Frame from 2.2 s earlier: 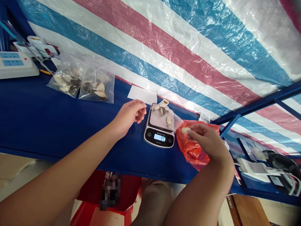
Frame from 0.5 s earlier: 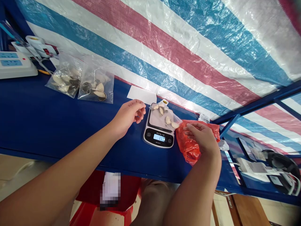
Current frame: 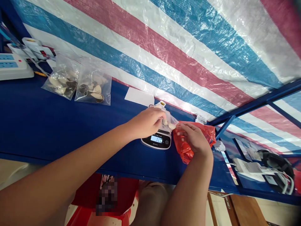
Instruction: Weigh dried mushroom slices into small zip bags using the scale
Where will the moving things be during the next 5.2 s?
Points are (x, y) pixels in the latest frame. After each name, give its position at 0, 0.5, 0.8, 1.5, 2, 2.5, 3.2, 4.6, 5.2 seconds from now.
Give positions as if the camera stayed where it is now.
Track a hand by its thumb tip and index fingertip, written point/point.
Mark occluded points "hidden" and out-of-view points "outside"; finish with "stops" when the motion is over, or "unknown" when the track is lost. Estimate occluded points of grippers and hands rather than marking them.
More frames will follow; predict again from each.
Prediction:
small clear zip bag: (167, 121) (165, 120) (163, 119) (163, 120) (163, 115) (162, 118) (161, 118) (94, 107) (71, 111)
bunch of dried mushroom slices: (165, 121) (163, 115) (161, 113) (161, 116) (160, 113) (158, 116) (159, 117) (125, 110) (125, 110)
rounded pale mushroom slice: (172, 126) (171, 125) (170, 125) (166, 126) (164, 126) (166, 125) hidden hidden hidden
left hand: (160, 120)/(164, 123) (158, 110)/(162, 110) (155, 109)/(158, 107) (160, 113)/(159, 108) (160, 106)/(156, 100) (155, 115)/(159, 106) (154, 115)/(158, 105) (87, 89)/(83, 81) (104, 121)/(110, 120)
right hand: (179, 124)/(177, 126) (172, 121)/(172, 125) (170, 125)/(171, 126) (162, 126)/(163, 127) (167, 121)/(167, 125) (166, 124)/(166, 126) (164, 125)/(168, 129) (134, 120)/(138, 122) (125, 118)/(129, 117)

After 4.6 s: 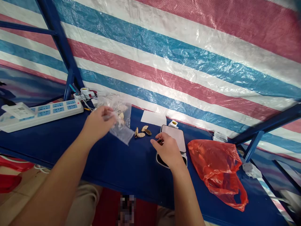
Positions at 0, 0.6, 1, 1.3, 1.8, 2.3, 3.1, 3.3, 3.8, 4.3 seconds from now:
small clear zip bag: (120, 130) (108, 135) (137, 154) (137, 158) (141, 154) (141, 151) (105, 122) (108, 124) (121, 140) (128, 150)
bunch of dried mushroom slices: (143, 132) (143, 132) (143, 132) (143, 132) (143, 132) (143, 132) (142, 133) (140, 132) (151, 134) (139, 143)
left hand: (117, 117)/(114, 112) (127, 141)/(131, 140) (139, 142)/(138, 150) (145, 144)/(144, 150) (145, 143)/(144, 143) (143, 139)/(144, 141) (103, 115)/(102, 114) (106, 118)/(105, 116) (120, 132)/(120, 135) (127, 139)/(126, 148)
right hand: (151, 140)/(154, 141) (143, 138)/(146, 137) (141, 138)/(144, 134) (144, 140)/(145, 136) (149, 135)/(151, 131) (146, 141)/(149, 140) (139, 138)/(146, 130) (139, 137)/(143, 134) (141, 133)/(143, 135) (133, 147)/(131, 148)

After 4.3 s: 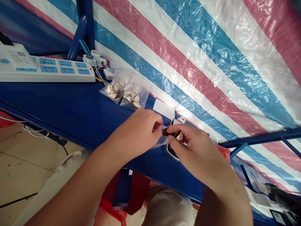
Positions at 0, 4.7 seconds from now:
small clear zip bag: (161, 138) (159, 126)
left hand: (160, 127)/(158, 135) (154, 116)/(156, 119)
right hand: (170, 136)/(165, 136) (120, 214)/(125, 212)

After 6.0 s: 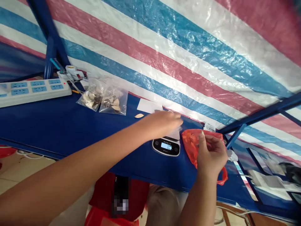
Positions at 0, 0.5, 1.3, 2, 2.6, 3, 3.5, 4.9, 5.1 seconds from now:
red plastic carrier bag: (198, 146) (198, 146) (198, 146) (198, 146) (206, 148) (206, 148) (207, 148) (201, 143) (201, 143)
bunch of dried mushroom slices: (143, 124) (168, 125) stops
thin pale mushroom slice: (203, 133) (196, 135) (184, 150) (172, 133) (172, 133) (172, 133) (172, 133) hidden hidden
left hand: (170, 123)/(172, 128) (183, 143)/(182, 142) (156, 131)/(153, 136) (154, 130)/(150, 136) (152, 128)/(153, 129) (152, 129)/(152, 129) (152, 129)/(153, 130) (158, 150)/(161, 148) (153, 144)/(152, 147)
right hand: (200, 132)/(203, 137) (195, 134)/(195, 138) (187, 152)/(188, 152) (189, 141)/(192, 143) (195, 138)/(190, 143) (195, 138)/(190, 144) (190, 135)/(188, 143) (113, 80)/(106, 78) (130, 101)/(127, 101)

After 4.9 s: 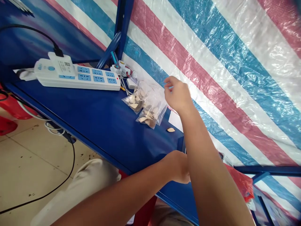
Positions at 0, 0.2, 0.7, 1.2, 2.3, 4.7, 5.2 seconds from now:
red plastic carrier bag: (241, 183) (241, 183) (241, 183) (241, 183) (242, 176) (237, 191) (237, 191)
left hand: (192, 176)/(193, 174) (189, 168)/(184, 169) (178, 149)/(172, 153) (178, 146)/(175, 146) (181, 151)/(176, 149) (168, 125)/(159, 103) (169, 125)/(163, 104)
right hand: (170, 92)/(163, 88) (172, 115)/(171, 114) (198, 136)/(200, 139) unknown

